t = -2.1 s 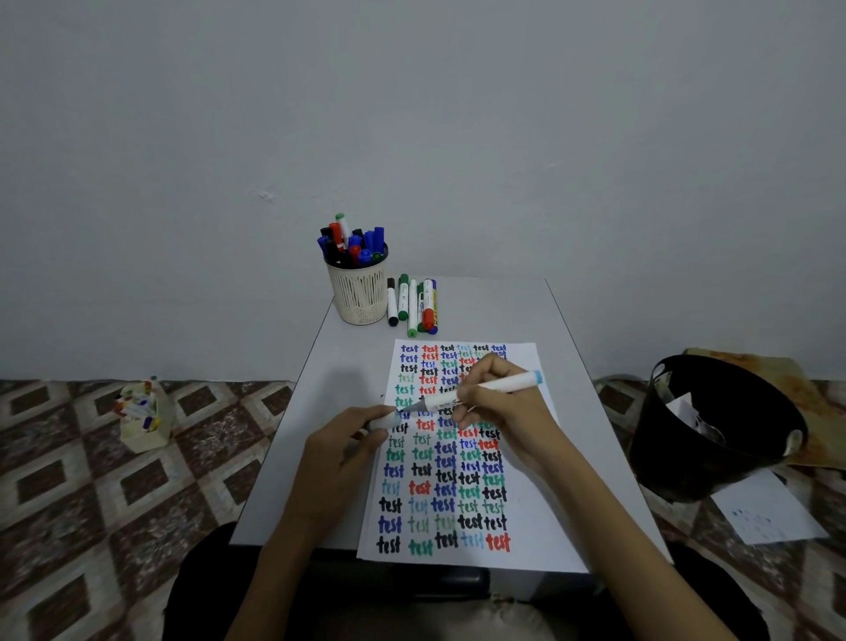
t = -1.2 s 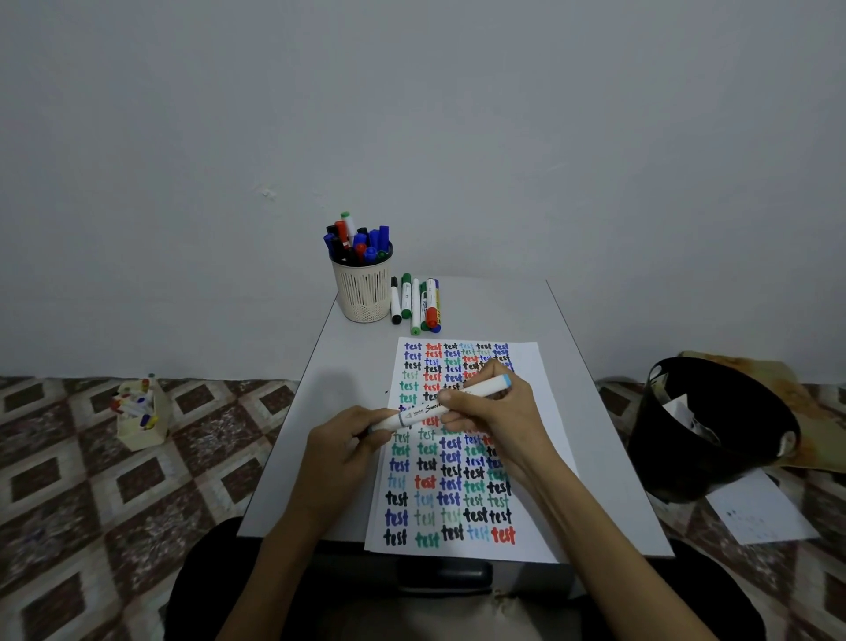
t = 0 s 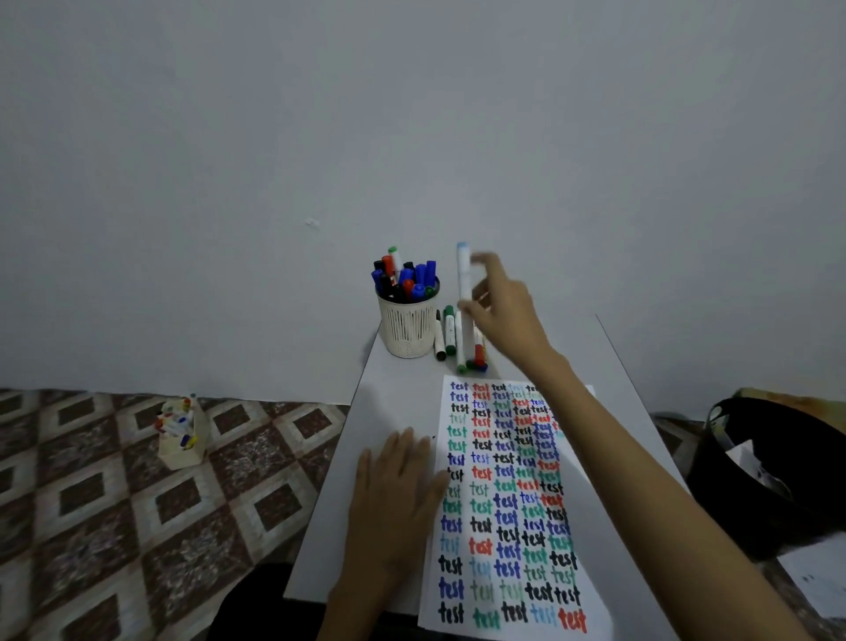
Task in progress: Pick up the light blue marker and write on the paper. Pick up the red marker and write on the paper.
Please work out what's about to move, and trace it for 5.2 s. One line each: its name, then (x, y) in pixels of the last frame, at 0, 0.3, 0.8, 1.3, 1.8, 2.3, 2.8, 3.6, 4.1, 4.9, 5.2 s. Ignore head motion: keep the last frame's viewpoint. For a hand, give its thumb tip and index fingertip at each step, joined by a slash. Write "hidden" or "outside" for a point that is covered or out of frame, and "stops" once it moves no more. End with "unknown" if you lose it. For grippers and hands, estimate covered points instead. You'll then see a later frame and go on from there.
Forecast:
white marker with light blue end: (465, 299) (443, 221) (402, 266) (394, 264) stops
red-capped white marker: (480, 349) (480, 349) (480, 349) (474, 334) (490, 334) (500, 457) (569, 493) (646, 420) (619, 417) stops
left hand: (443, 474)/(425, 426) (443, 469)/(428, 423) (443, 466)/(431, 424) (442, 466)/(430, 423) (442, 463)/(427, 426) (465, 475)/(477, 476) (512, 497)/(527, 502) (462, 496)/(471, 478) stops
right hand: (461, 302)/(466, 260) (444, 226)/(465, 164) (418, 259)/(404, 246) (469, 337)/(481, 330) (477, 350)/(475, 342) (439, 475)/(464, 467) (484, 471)/(502, 474) (562, 404)/(589, 409) (556, 420)/(574, 419) stops

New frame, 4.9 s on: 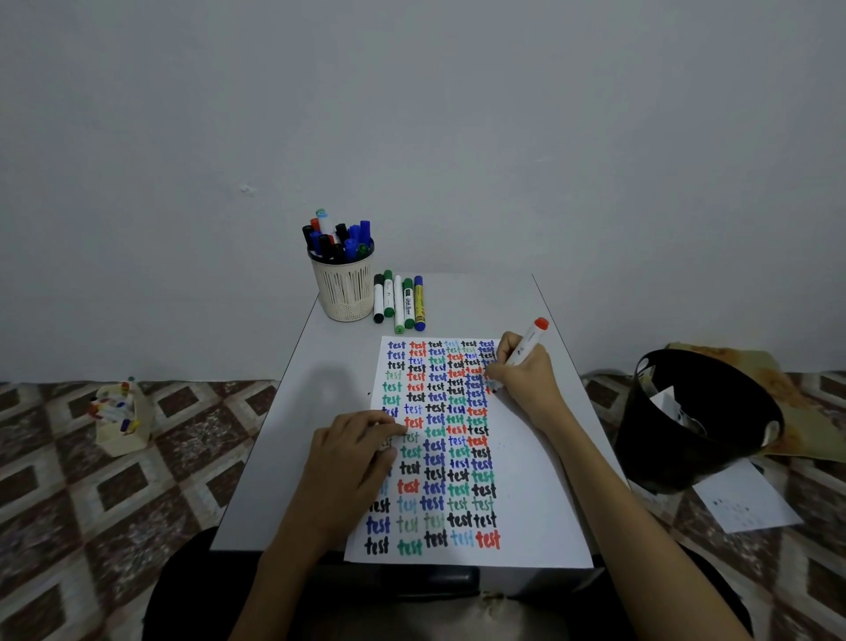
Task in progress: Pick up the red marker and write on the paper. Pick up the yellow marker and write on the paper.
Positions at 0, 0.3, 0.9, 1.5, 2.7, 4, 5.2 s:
red-capped white marker: (522, 349) (522, 350) (533, 351) (543, 346) (441, 388) (402, 366) hidden
left hand: (392, 445)/(404, 428) (393, 446)/(403, 429) (393, 445)/(403, 428) (394, 447)/(402, 423) (372, 431)/(370, 409) (382, 424)/(365, 374) (374, 421)/(370, 409)
right hand: (488, 371)/(505, 368) (487, 371)/(505, 369) (496, 365)/(514, 363) (501, 356)/(520, 356) (434, 393)/(439, 384) (399, 364)/(393, 355) (418, 304)/(420, 300)

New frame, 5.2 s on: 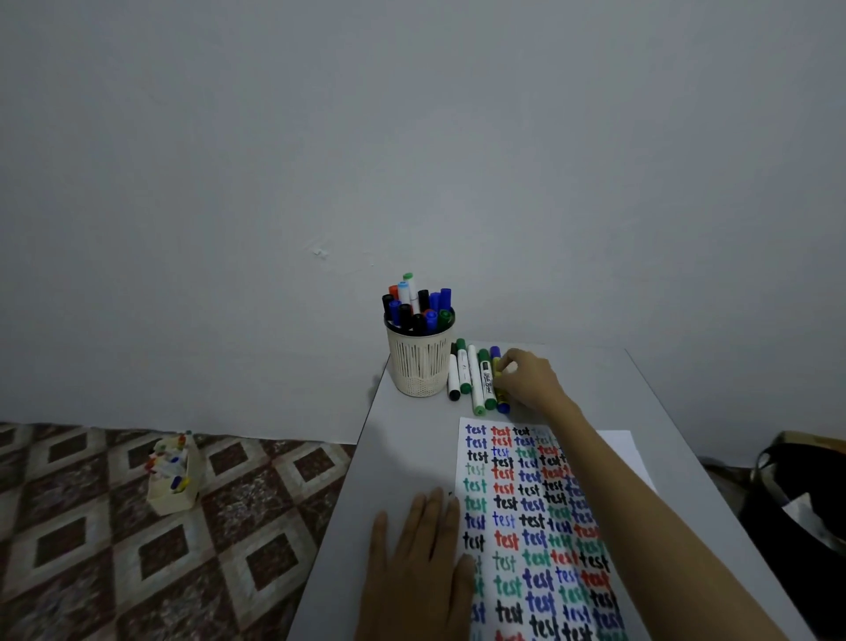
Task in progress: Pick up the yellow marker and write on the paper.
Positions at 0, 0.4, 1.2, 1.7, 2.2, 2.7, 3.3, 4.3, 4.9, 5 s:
yellow marker with blue cap: (500, 378) (517, 379) (513, 516) (523, 529) (522, 526) (526, 521) (674, 456) (653, 452) stops
left hand: (460, 537)/(448, 514) (462, 542)/(460, 524) (507, 571)/(496, 503) (505, 588)/(516, 577) (501, 586)/(510, 567) (501, 585)/(511, 562) (493, 579)/(502, 547) stops
right hand: (497, 381)/(498, 375) (505, 383)/(514, 381) (515, 504)/(528, 494) (483, 536)/(514, 539) (477, 541)/(514, 539) (478, 540)/(517, 536) (600, 463)/(626, 465) (601, 476)/(630, 476) stops

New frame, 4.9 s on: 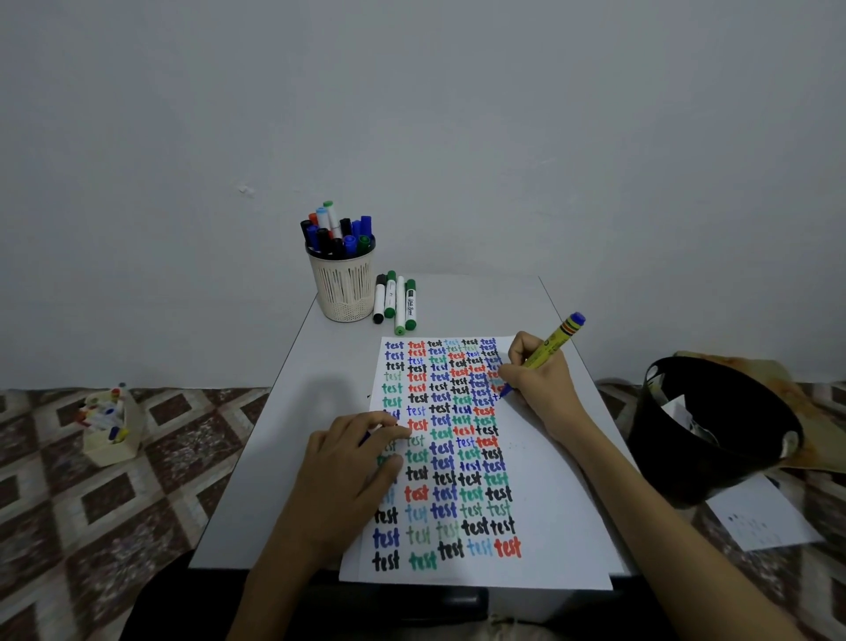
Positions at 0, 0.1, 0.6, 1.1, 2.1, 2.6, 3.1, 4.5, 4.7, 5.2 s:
yellow marker with blue cap: (543, 353) (544, 354) (547, 351) (553, 351) (537, 361) (468, 396) (432, 411) (383, 265) (376, 195) (369, 173)
left hand: (399, 451)/(409, 431) (398, 451)/(410, 431) (399, 451)/(409, 432) (398, 451)/(410, 431) (371, 435)/(373, 423) (380, 444)/(377, 420) (375, 444)/(376, 422) (375, 428)/(368, 378) (379, 422)/(382, 404) (381, 424)/(381, 416)
right hand: (501, 374)/(520, 369) (498, 374)/(521, 370) (505, 372)/(522, 369) (512, 370)/(528, 368) (497, 358)/(499, 357) (468, 403)/(458, 387) (438, 417)/(435, 402) (382, 272)/(376, 252) (379, 190)/(397, 127) (373, 169)/(388, 116)

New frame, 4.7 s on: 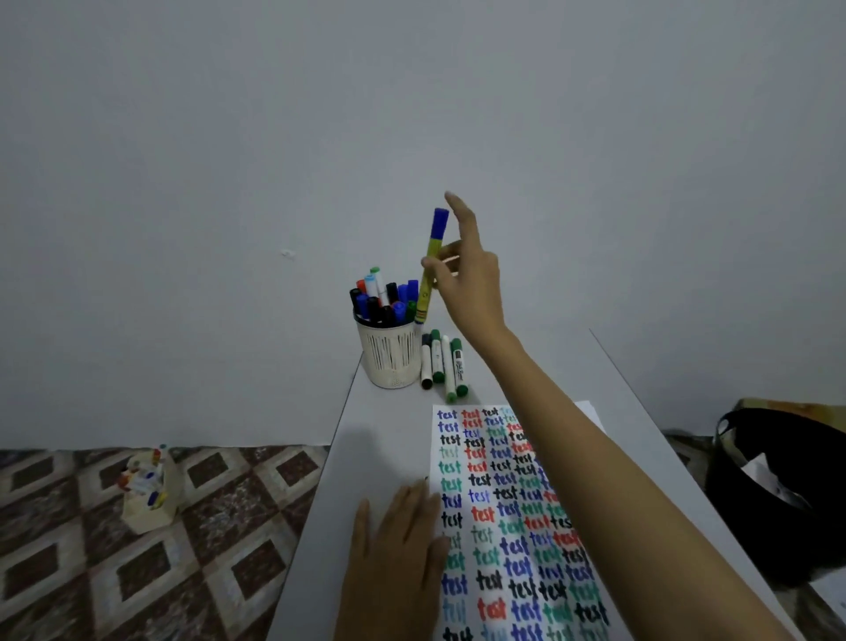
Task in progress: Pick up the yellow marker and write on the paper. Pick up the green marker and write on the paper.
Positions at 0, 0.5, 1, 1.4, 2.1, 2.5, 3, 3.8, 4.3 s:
yellow marker with blue cap: (431, 266) (423, 244) (411, 273) (403, 309) stops
thick green-capped white marker: (459, 367) (459, 367) (459, 367) (459, 367) (495, 353) (492, 478) (522, 505) (582, 469) (631, 451)
left hand: (447, 517)/(440, 486) (444, 514)/(440, 500) (443, 511)/(434, 490) (444, 515)/(437, 497) (446, 518)/(448, 506) (468, 526)/(426, 450) (501, 526)/(504, 519) (519, 504)/(520, 470) (454, 508)/(452, 466)
right hand: (431, 258)/(449, 197) (423, 237)/(440, 187) (409, 266)/(418, 220) (435, 282)/(423, 261) (488, 345)/(487, 337) (512, 468)/(498, 447) (488, 510)/(502, 499) (549, 455)/(565, 459) (568, 441)/(607, 446)

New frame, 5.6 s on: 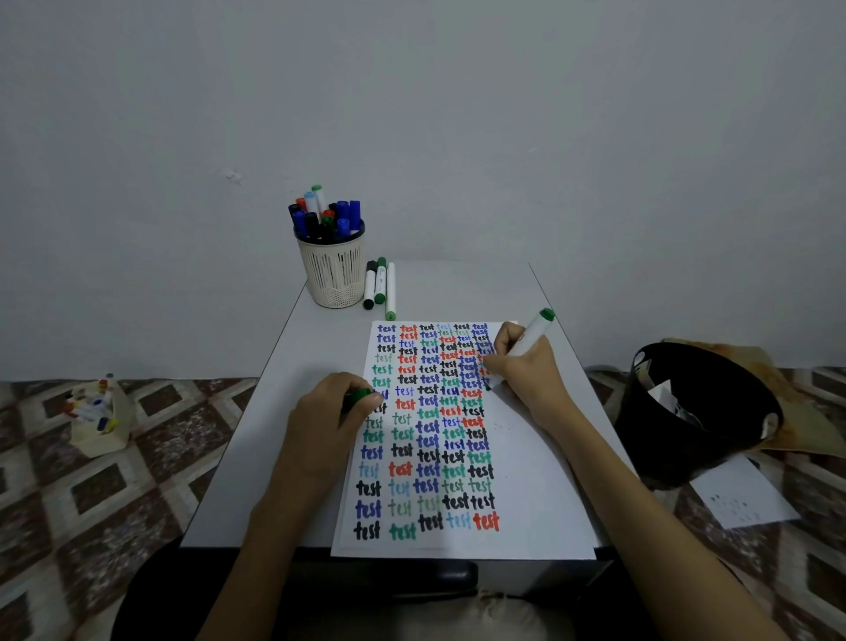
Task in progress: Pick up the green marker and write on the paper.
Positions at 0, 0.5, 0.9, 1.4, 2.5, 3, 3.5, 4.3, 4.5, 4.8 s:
thick green-capped white marker: (521, 346) (524, 346) (528, 345) (537, 345) (442, 374) (432, 378) (421, 386) (397, 351) (401, 261) (374, 168)
left hand: (376, 391)/(370, 397) (377, 392)/(369, 397) (375, 393)/(369, 397) (377, 392)/(369, 397) (380, 396)/(388, 374) (377, 394)/(385, 377) (369, 388)/(379, 378) (362, 382)/(357, 350) (363, 387)/(344, 352) (354, 392)/(346, 351)
right hand: (486, 364)/(505, 358) (488, 362)/(506, 358) (491, 360)/(510, 356) (503, 355)/(519, 354) (458, 372)/(458, 360) (444, 384)/(442, 370) (422, 388)/(417, 380) (389, 354)/(379, 345) (397, 257)/(399, 241) (376, 157)/(392, 113)

